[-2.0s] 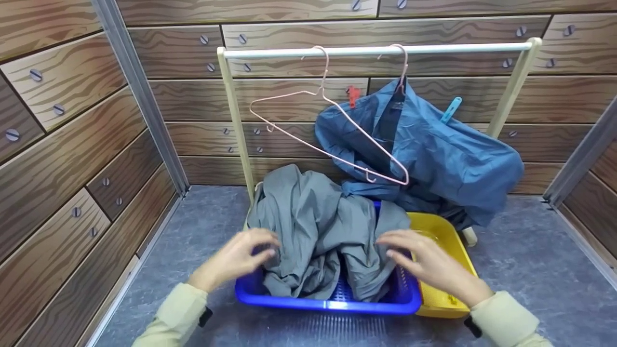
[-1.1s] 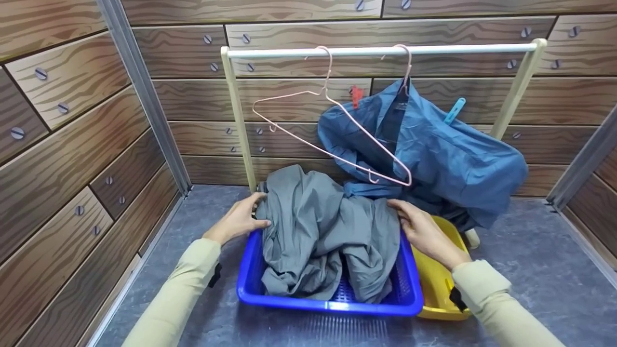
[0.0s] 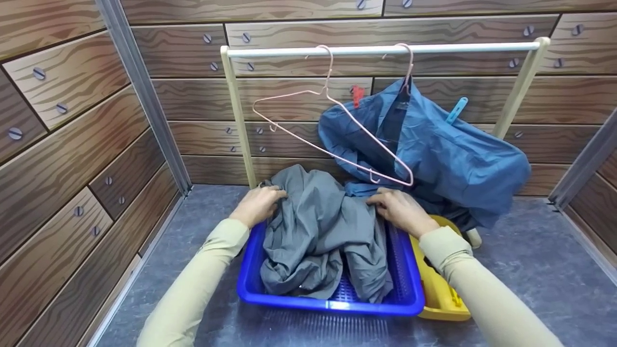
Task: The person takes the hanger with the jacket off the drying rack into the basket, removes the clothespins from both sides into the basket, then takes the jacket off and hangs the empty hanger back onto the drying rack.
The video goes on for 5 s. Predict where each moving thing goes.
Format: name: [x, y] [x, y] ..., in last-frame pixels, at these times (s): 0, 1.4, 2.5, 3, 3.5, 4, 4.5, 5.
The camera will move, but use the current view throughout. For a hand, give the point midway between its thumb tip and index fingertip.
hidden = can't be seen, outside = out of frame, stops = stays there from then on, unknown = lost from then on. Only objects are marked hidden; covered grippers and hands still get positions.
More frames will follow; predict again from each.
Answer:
gray garment: [324, 234] [323, 244] [326, 250] [329, 253] [330, 253] [329, 245] stops
blue plastic basket: [331, 260] [328, 273] [328, 278] [328, 278] [328, 277] [331, 263] stops
left hand: [292, 205] [293, 212] [283, 252] [288, 233] [277, 223] [279, 215] [279, 210] [284, 208]
right hand: [378, 209] [384, 214] [390, 249] [398, 235] [407, 235] [403, 224] [406, 217] [389, 203]

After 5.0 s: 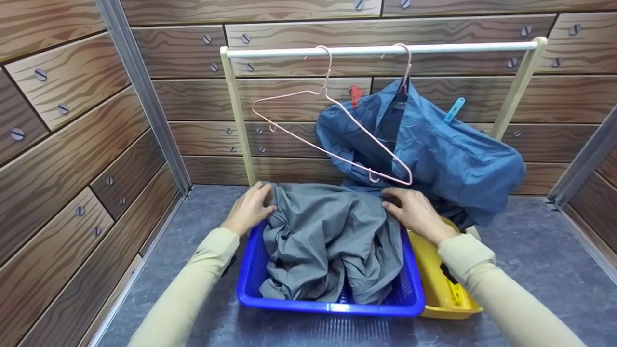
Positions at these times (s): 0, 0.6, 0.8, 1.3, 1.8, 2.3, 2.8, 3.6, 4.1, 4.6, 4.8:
left hand: [284, 207] [290, 207] [288, 206] [284, 205] [282, 196] [281, 195] [284, 227] [280, 246] [286, 238] [302, 212] [314, 210]
right hand: [388, 202] [377, 209] [378, 208] [383, 205] [388, 196] [390, 202] [394, 232] [406, 254] [402, 240] [386, 219] [383, 214]

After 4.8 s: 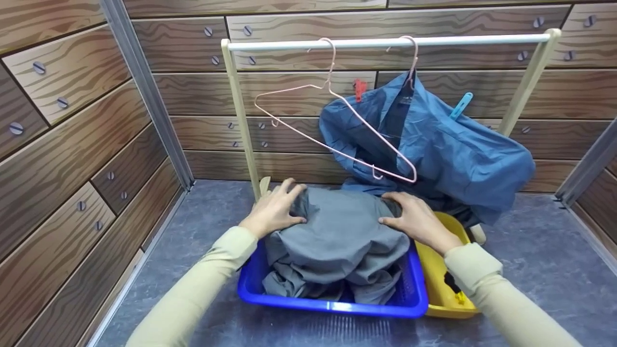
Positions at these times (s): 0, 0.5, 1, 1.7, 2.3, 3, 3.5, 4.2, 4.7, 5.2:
gray garment: [335, 242] [334, 244] [334, 244] [334, 244] [334, 242] [333, 249] [333, 259] stops
left hand: [316, 207] [317, 202] [306, 203] [301, 204] [300, 201] [298, 214] [292, 235] [310, 265] stops
right hand: [387, 212] [379, 209] [379, 207] [381, 207] [387, 206] [394, 230] [402, 247] [384, 268] [383, 272] [380, 275]

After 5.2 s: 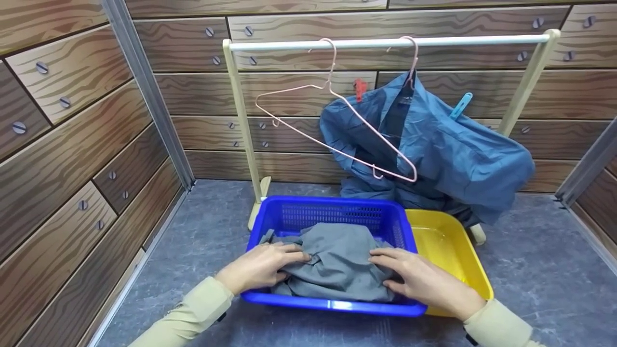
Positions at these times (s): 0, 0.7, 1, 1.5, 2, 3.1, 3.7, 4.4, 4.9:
left hand: [310, 268] [313, 266] [314, 263] [294, 228] [262, 183] [254, 146] stops
right hand: [380, 274] [382, 272] [383, 270] [395, 257] [415, 244] [428, 260] [434, 263] [477, 206] [496, 155]

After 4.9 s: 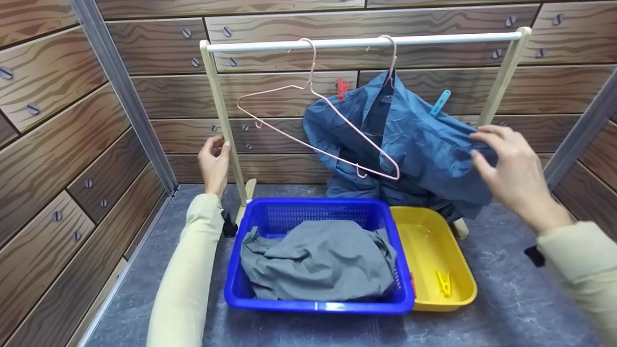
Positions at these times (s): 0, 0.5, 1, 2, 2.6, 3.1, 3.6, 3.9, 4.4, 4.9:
blue jacket: [410, 147] [410, 147] [413, 136] [417, 176] [417, 190] [416, 195] [416, 204] [413, 206] [408, 204] [390, 204]
pink wire hanger: [391, 70] [391, 71] [402, 62] [412, 122] [412, 149] [412, 157] [421, 174] [420, 187] [399, 215] [379, 203]
red clothespin: [341, 90] [341, 90] [348, 77] [354, 131] [355, 152] [354, 158] [358, 170] [357, 179] [344, 194] [325, 191]
light blue clothespin: [441, 103] [441, 103] [451, 96] [461, 151] [461, 177] [459, 185] [467, 199] [465, 210] [453, 221] [435, 209]
left hand: [239, 148] [239, 148] [239, 147] [239, 149] [246, 147] [325, 172] [345, 182] [344, 187] [335, 198] [316, 199]
right hand: [475, 150] [470, 137] [482, 131] [491, 180] [488, 204] [486, 212] [493, 225] [490, 234] [484, 236] [466, 227]

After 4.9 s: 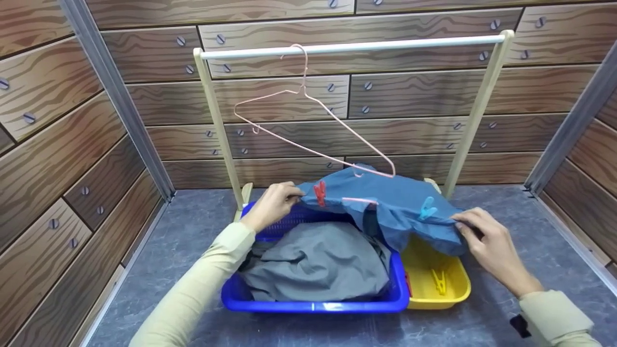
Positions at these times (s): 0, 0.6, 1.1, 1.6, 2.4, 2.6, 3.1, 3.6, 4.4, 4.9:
blue jacket: [384, 204] [363, 205] [343, 204] [329, 204] [332, 211] [334, 212] [343, 209] [347, 208] [324, 201] [341, 197]
pink wire hanger: [372, 203] [355, 185] [339, 176] [324, 172] [325, 189] [329, 189] [340, 185] [345, 184] [321, 190] [334, 184]
red clothespin: [320, 193] [296, 189] [278, 186] [265, 185] [269, 200] [273, 202] [284, 195] [290, 192] [261, 181] [273, 180]
light blue clothespin: [427, 208] [408, 199] [392, 192] [379, 189] [379, 201] [383, 201] [393, 200] [397, 200] [375, 186] [392, 177]
left hand: [311, 201] [287, 205] [268, 206] [256, 205] [253, 222] [259, 221] [268, 215] [272, 211] [244, 192] [258, 193]
right hand: [458, 225] [443, 218] [427, 212] [415, 209] [418, 218] [423, 219] [432, 219] [437, 221] [414, 194] [435, 181]

